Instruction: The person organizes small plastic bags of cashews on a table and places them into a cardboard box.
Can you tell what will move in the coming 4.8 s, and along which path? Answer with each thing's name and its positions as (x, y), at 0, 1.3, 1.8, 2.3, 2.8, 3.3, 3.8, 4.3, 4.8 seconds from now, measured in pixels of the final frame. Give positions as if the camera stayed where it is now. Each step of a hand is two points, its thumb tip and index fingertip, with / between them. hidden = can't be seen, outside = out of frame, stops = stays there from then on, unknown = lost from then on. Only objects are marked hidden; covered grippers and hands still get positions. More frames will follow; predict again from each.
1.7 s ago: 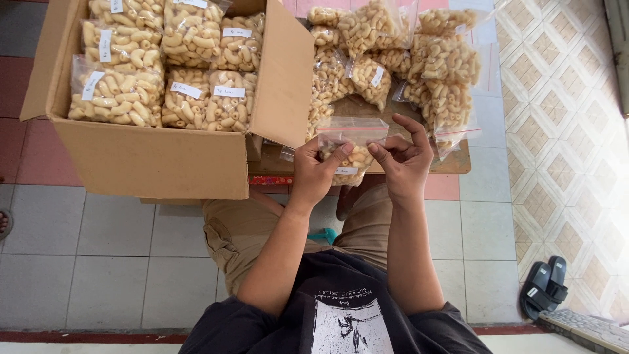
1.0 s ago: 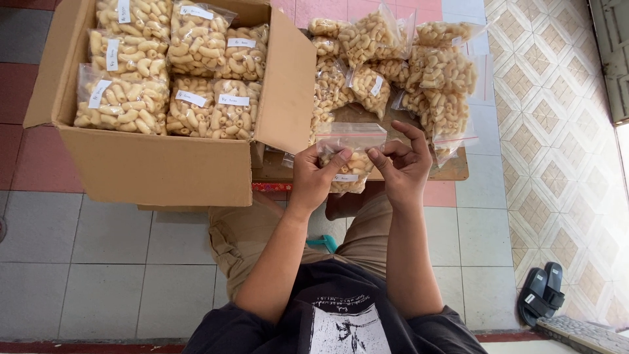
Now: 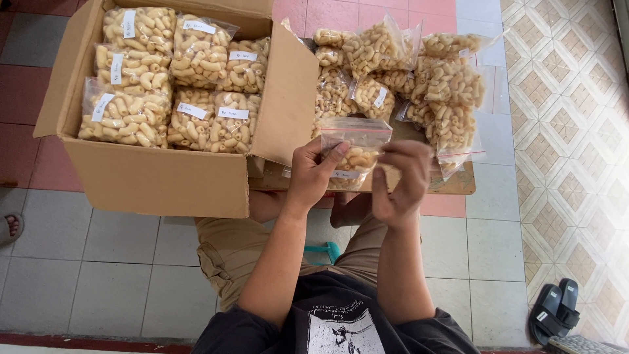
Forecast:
small labeled zip bag of cashews: (350, 159) (356, 168) (351, 164) (349, 165) (357, 164) (347, 158) (341, 155) (273, 122) (180, 112)
left hand: (347, 147)/(350, 151) (350, 169)/(340, 148) (352, 170)/(335, 144) (349, 165)/(332, 140) (352, 172)/(341, 145) (340, 164)/(327, 137) (334, 162)/(321, 134) (242, 141)/(217, 106) (142, 125)/(124, 94)
right hand: (375, 164)/(377, 158) (362, 166)/(381, 134) (366, 156)/(376, 135) (367, 146)/(373, 137) (388, 140)/(392, 129) (363, 160)/(382, 129) (351, 170)/(369, 127) (280, 135)/(294, 83) (171, 109)/(186, 73)

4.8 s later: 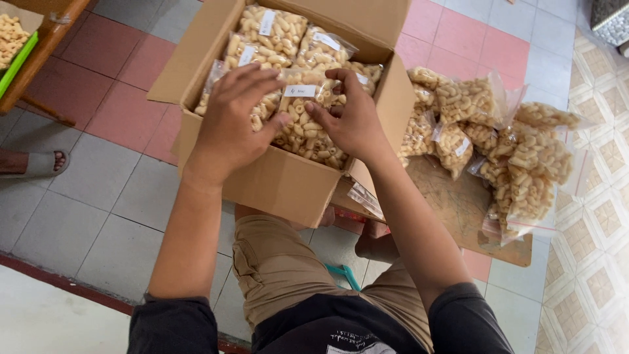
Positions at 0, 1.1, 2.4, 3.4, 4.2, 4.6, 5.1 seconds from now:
small labeled zip bag of cashews: (303, 108) (293, 120) (303, 114) stops
small labeled zip bag of cashews: (453, 148) (453, 148) (450, 141) (427, 158) (420, 187) (413, 193) (413, 196)
left hand: (288, 116)/(285, 84) (283, 122)/(286, 96) (448, 187)/(448, 169) (453, 183)/(442, 154) (446, 195)/(441, 173) (447, 191)/(441, 175) (446, 190)/(442, 180)
right hand: (309, 107)/(331, 77) (297, 145)/(300, 99) (444, 159)/(459, 139) (464, 187)/(464, 180) (493, 188)/(474, 168) (452, 191)/(456, 184) (451, 191)/(452, 189)

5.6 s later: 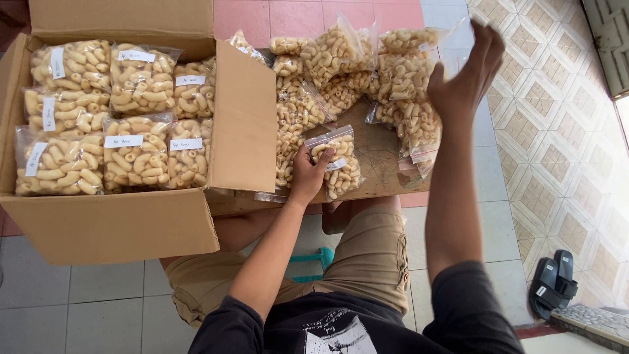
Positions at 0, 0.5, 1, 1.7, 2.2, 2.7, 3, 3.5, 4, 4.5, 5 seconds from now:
small labeled zip bag of cashews: (335, 163) (335, 164) (330, 161) (333, 171) (338, 177) (340, 184) (335, 188) (330, 188) (327, 190) (325, 198) (317, 204)
clear zip bag of cashews with red seal: (407, 77) (393, 64) (362, 103) stops
left hand: (331, 151)/(327, 144) (329, 152)/(326, 145) (322, 148)/(320, 143) (328, 154)/(328, 153) (328, 156)/(330, 157) (334, 176)/(330, 166) (329, 183)/(319, 165) (320, 181)/(321, 181) (311, 181)/(313, 183) (317, 183)/(304, 169) (302, 179)/(282, 158)
right hand: (448, 70)/(473, 23) (410, 75)/(412, 72) (371, 126)/(370, 121) (346, 143)/(342, 150) (352, 149)/(356, 140) (348, 180)/(356, 152) (343, 179)/(349, 157) (343, 175)/(354, 153) (344, 172)/(363, 146) (338, 181)/(349, 180) (309, 226)/(315, 183)

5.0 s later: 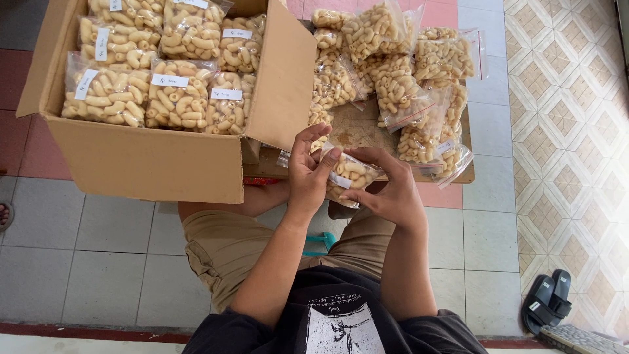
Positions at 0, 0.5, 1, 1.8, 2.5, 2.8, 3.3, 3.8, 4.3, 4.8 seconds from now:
small labeled zip bag of cashews: (349, 176) (353, 165) (352, 166) (345, 163) (351, 160) (349, 162) (357, 161) (354, 159) (344, 153) (247, 86)
left hand: (338, 150)/(321, 126) (356, 176)/(338, 136) (355, 169)/(333, 138) (352, 163)/(333, 135) (359, 171)/(339, 133) (346, 161)/(335, 139) (359, 170)/(338, 131) (342, 154)/(336, 139) (324, 146)/(323, 129) (211, 72)/(214, 61)
right hand: (338, 196)/(351, 154) (359, 175)/(389, 135) (374, 155)/(388, 134) (360, 155)/(370, 129) (376, 154)/(379, 127) (376, 154)/(378, 131) (381, 153)/(401, 129) (382, 150)/(380, 138) (365, 153)/(375, 128) (268, 80)/(277, 50)

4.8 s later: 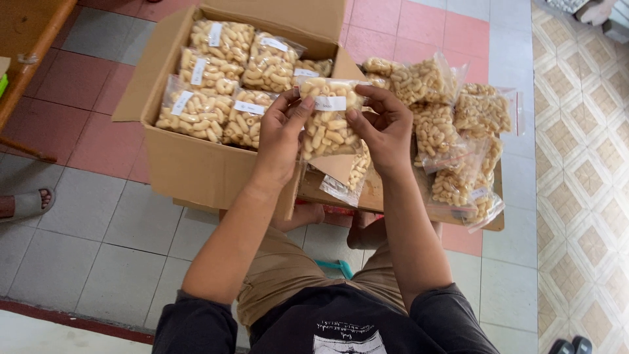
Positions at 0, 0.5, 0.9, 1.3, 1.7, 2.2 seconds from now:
small labeled zip bag of cashews: (330, 115) (296, 67) (297, 69) (294, 72) stops
left hand: (306, 101)/(305, 92) (296, 93)/(285, 48) (275, 99)/(272, 61) (274, 100)/(278, 67) stops
right hand: (350, 113)/(360, 89) (305, 59)/(316, 46) (314, 61)/(323, 57) (295, 80)/(290, 52) (291, 80)/(301, 38) (305, 77)/(308, 42)

